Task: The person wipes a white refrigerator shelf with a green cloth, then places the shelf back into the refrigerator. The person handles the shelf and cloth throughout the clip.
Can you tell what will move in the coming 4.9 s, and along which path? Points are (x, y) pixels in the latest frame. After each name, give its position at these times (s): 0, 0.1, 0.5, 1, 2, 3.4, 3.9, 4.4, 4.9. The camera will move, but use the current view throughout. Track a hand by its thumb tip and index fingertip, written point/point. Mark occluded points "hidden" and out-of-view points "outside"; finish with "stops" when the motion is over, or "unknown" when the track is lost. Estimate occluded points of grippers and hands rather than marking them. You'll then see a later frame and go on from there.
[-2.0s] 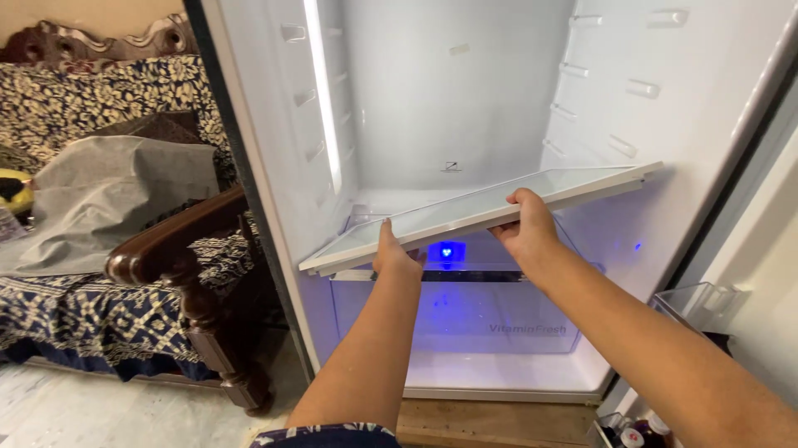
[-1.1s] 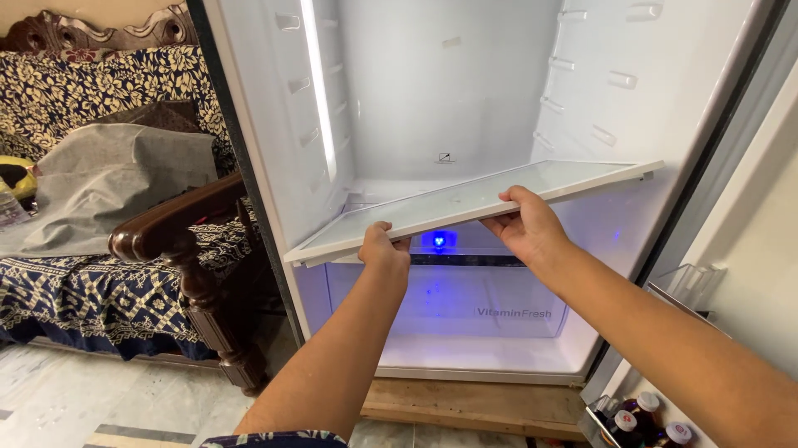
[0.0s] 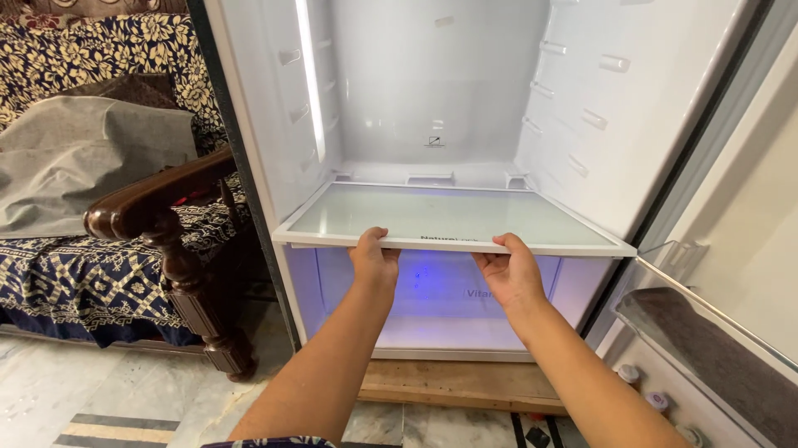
white-framed glass refrigerator shelf: (443, 215) (442, 214) (438, 211) (436, 204) (434, 195) (427, 187) stops
left hand: (383, 231)/(360, 225) (383, 232)/(360, 225) (383, 235)/(369, 229) (383, 230)/(371, 230) (389, 214)/(392, 238) (399, 229)/(387, 208) (399, 224)/(396, 204) stops
right hand: (498, 238)/(495, 235) (496, 240)/(493, 236) (490, 241)/(487, 238) (484, 234)/(483, 232) (484, 216)/(484, 243) (473, 213)/(487, 222) (456, 226)/(465, 208) (456, 229)/(466, 207) (480, 221)/(478, 204)

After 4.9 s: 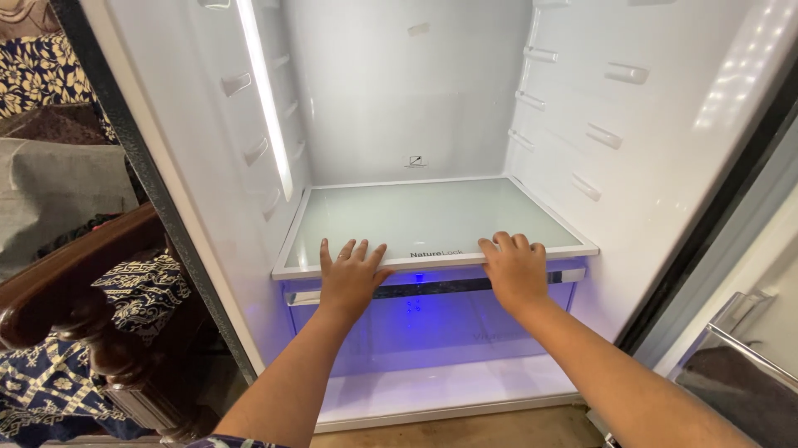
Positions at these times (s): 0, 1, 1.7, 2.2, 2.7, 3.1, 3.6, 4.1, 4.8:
left hand: (392, 269)/(383, 245) (395, 272)/(385, 247) (396, 290)/(384, 249) (385, 316)/(383, 251) (370, 302)/(385, 251) (401, 286)/(384, 248) (351, 263)/(329, 245) (369, 255)/(364, 257) (459, 214)/(451, 212)
right hand: (488, 263)/(484, 243) (482, 307)/(461, 247) (448, 287)/(459, 249) (464, 313)/(463, 250) (470, 305)/(467, 252) (456, 286)/(470, 248) (453, 257)/(489, 242) (425, 262)/(422, 246) (552, 235)/(549, 204)

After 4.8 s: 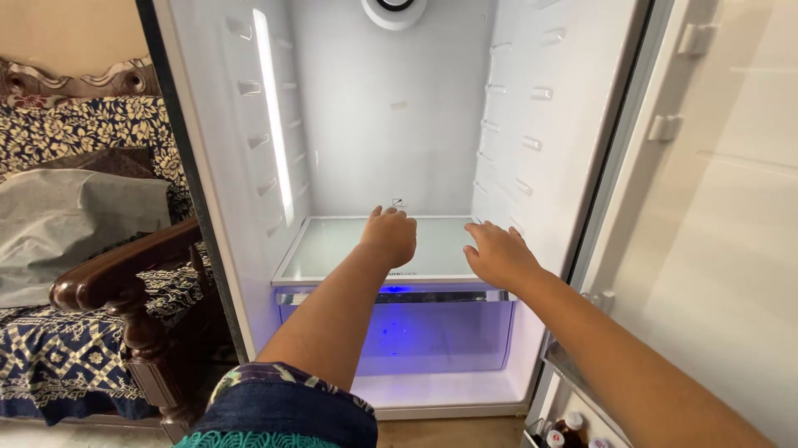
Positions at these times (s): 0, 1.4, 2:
left hand: (408, 234)/(405, 234) (375, 282)/(376, 264) (363, 280)/(369, 264)
right hand: (468, 249)/(471, 228) (438, 321)/(443, 279) (448, 310)/(446, 270)

